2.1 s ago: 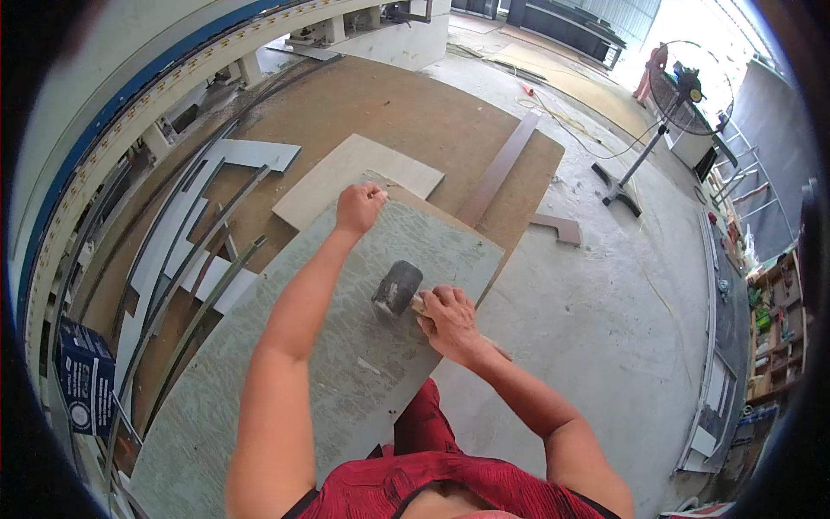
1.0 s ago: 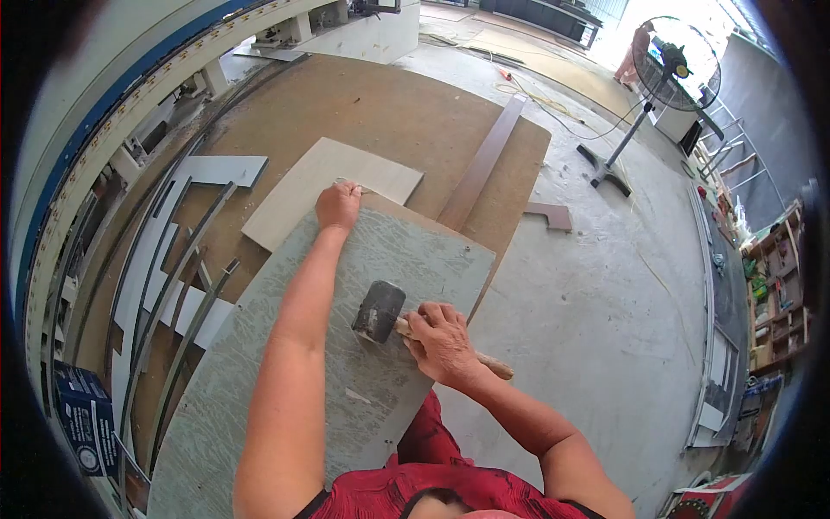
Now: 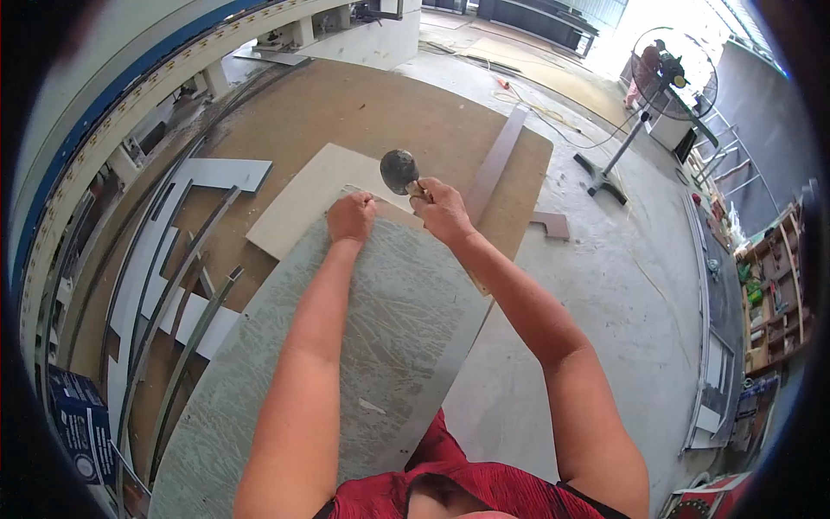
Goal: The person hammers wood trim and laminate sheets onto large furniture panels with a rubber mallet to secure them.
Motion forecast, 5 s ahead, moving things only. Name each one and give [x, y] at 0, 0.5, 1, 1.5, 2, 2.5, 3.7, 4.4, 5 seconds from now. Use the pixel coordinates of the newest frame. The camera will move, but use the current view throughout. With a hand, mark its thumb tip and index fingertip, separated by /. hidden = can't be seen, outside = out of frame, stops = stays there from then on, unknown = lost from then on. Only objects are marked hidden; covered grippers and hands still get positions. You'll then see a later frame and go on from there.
black rubber mallet with wooden handle: [412, 186] [392, 189] [388, 193] [397, 189] [392, 195] [391, 191] [394, 197] [395, 198] [395, 264]
left hand: [373, 202]/[368, 199] [368, 204]/[365, 200] [366, 205]/[366, 201] [371, 202]/[368, 199] [369, 204]/[366, 197] [368, 204]/[365, 197] [297, 236]/[278, 250] [297, 239]/[288, 259] [266, 227]/[270, 244]
right hand: [414, 200]/[416, 190] [393, 201]/[395, 194] [390, 204]/[393, 195] [397, 199]/[398, 194] [393, 203]/[394, 199] [391, 201]/[394, 196] [393, 203]/[395, 198] [395, 203]/[395, 196] [407, 277]/[405, 259]

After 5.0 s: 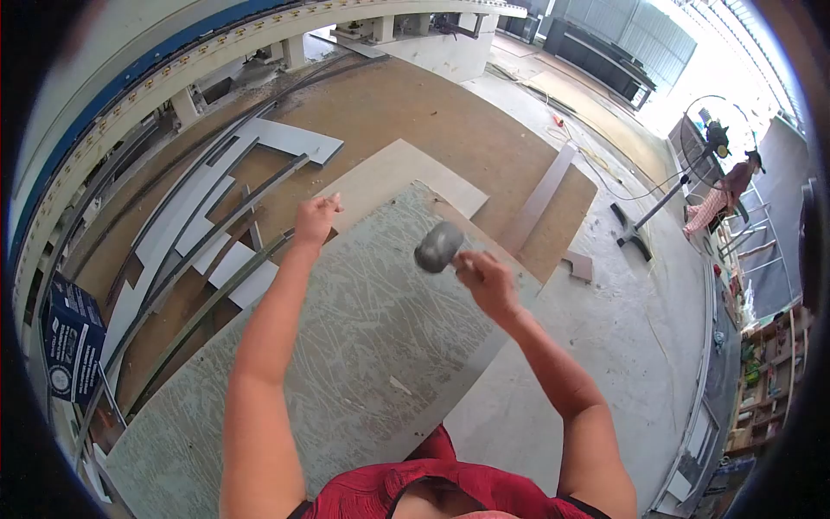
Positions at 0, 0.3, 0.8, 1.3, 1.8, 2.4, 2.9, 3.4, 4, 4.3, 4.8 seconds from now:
black rubber mallet with wooden handle: [453, 258] [441, 288] stops
left hand: [339, 197]/[336, 214] [292, 284]/[308, 297] [295, 418]/[329, 425] [293, 481]/[340, 484] [240, 503]/[251, 505] [92, 402]/[103, 404] [93, 385]/[107, 384] unknown
right hand: [461, 272]/[462, 255] [450, 304]/[448, 284] [341, 483]/[314, 465] [326, 513]/[313, 510] [322, 508]/[308, 490] [346, 480]/[332, 461] [342, 479]/[331, 459] [370, 463]/[364, 447] [435, 416]/[438, 403] [427, 424]/[428, 414] [432, 417]/[433, 406]

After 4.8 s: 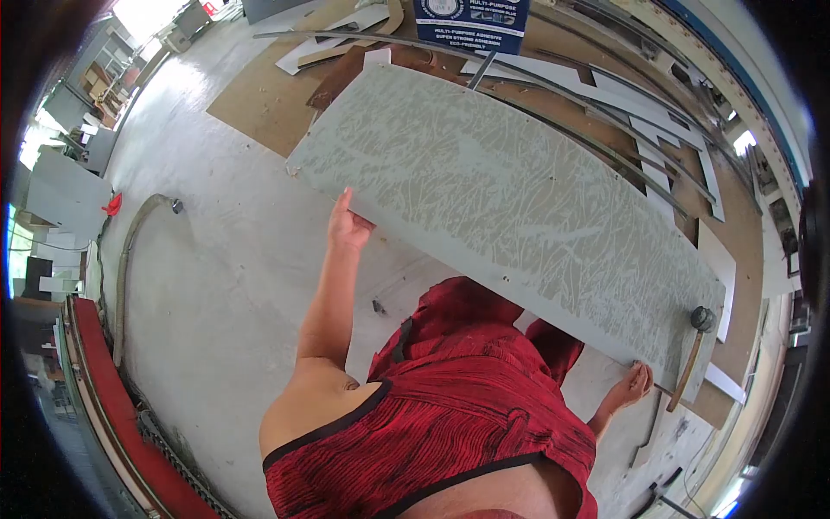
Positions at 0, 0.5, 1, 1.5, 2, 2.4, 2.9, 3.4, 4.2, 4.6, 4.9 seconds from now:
black rubber mallet with wooden handle: [698, 336] [698, 336] [698, 336] [698, 332] [702, 323] [690, 296] [683, 293] [689, 270] [659, 245] [650, 227] [649, 228]
left hand: [347, 188]/[359, 187] [303, 189]/[320, 178] [323, 174]/[331, 173] [322, 173]/[330, 174] [325, 173]/[334, 175] [325, 175]/[336, 177] [347, 152]/[322, 136] [535, 190]/[527, 135] unknown
right hand: [637, 367]/[642, 364] [642, 375]/[649, 369] [678, 391]/[691, 395] [674, 370]/[679, 372] [669, 354]/[670, 361] [666, 336]/[666, 343] [674, 320]/[670, 320] [664, 296]/[673, 290] [644, 283]/[662, 267] [633, 269]/[651, 252] [635, 267]/[651, 250]

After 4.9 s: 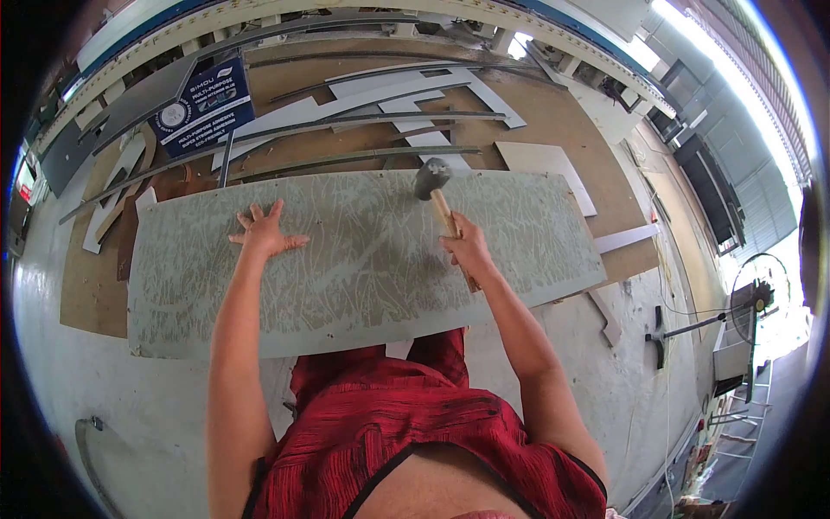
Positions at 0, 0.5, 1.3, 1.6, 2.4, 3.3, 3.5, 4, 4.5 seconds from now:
black rubber mallet with wooden handle: [437, 195] [486, 193] [497, 194] [515, 177] [518, 181] [538, 179] [540, 180] [542, 184] [571, 183]
right hand: [441, 240]/[451, 213] [486, 231]/[497, 209] [491, 236]/[502, 212] [507, 219]/[520, 198] [511, 215]/[522, 196] [531, 207]/[542, 188] [534, 207]/[544, 188] [536, 212]/[545, 193] [563, 205]/[573, 191]

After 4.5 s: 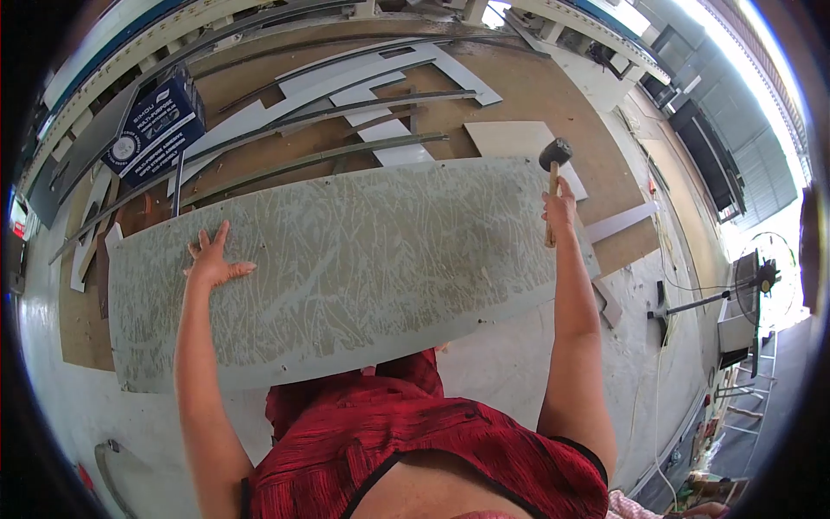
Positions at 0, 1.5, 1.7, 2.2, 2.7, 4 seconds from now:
black rubber mallet with wooden handle: [554, 169] [585, 208] [578, 211] [567, 216] [573, 227] [583, 287]
right hand: [545, 194]/[557, 177] [572, 242]/[588, 222] [563, 243]/[579, 223] [557, 246]/[572, 226] [559, 259]/[575, 239] [569, 323]/[584, 302]

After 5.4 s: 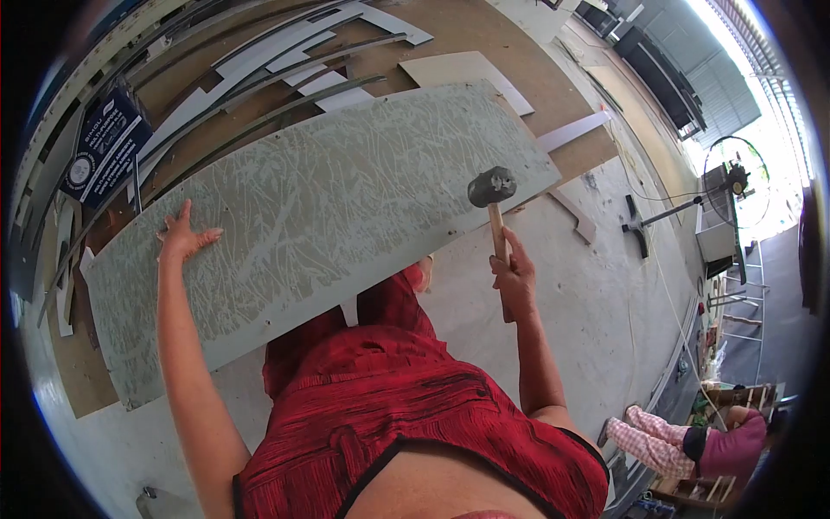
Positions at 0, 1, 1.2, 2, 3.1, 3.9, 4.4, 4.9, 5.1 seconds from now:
black rubber mallet with wooden handle: [494, 208] [449, 235] [437, 247] [425, 240] [327, 265] [275, 286] [280, 248] [174, 320] [174, 320]
right hand: [494, 263]/[505, 230] [460, 295]/[469, 260] [454, 303]/[460, 267] [447, 293]/[449, 259] [381, 310]/[370, 277] [339, 318]/[319, 284] [329, 260]/[319, 234] [183, 454]/[137, 417] [154, 407]/[126, 365]

